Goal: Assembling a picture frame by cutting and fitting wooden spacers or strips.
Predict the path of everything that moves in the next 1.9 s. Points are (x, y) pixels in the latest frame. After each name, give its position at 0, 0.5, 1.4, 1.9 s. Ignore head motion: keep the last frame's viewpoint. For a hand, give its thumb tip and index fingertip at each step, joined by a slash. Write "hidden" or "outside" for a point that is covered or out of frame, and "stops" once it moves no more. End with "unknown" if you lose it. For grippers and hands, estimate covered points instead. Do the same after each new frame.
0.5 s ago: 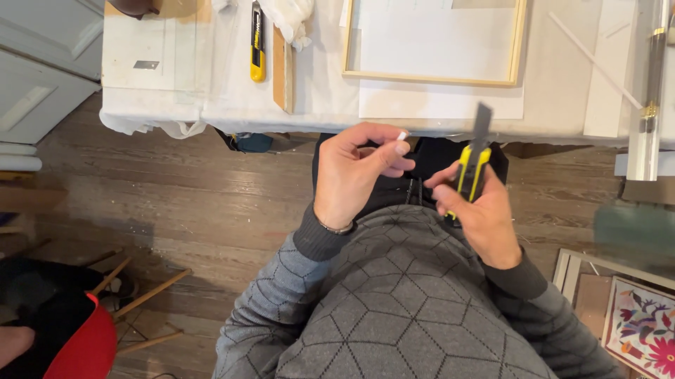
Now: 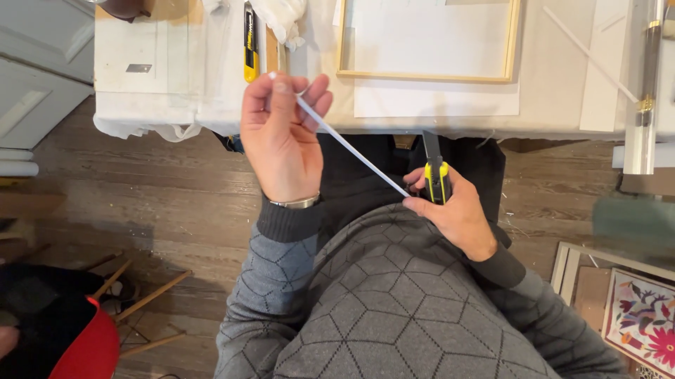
thin white spacer strip: (341, 138) (375, 140) (397, 169) (368, 171)
large yellow and black utility knife: (436, 176) (523, 144) (465, 175) (447, 193)
left hand: (280, 84)/(284, 78) (271, 132)/(276, 128) (405, 171)/(415, 157) (421, 182)/(424, 171)
right hand: (407, 202)/(420, 188) (474, 157)/(488, 148) (467, 164)/(464, 143) (448, 180)/(443, 168)

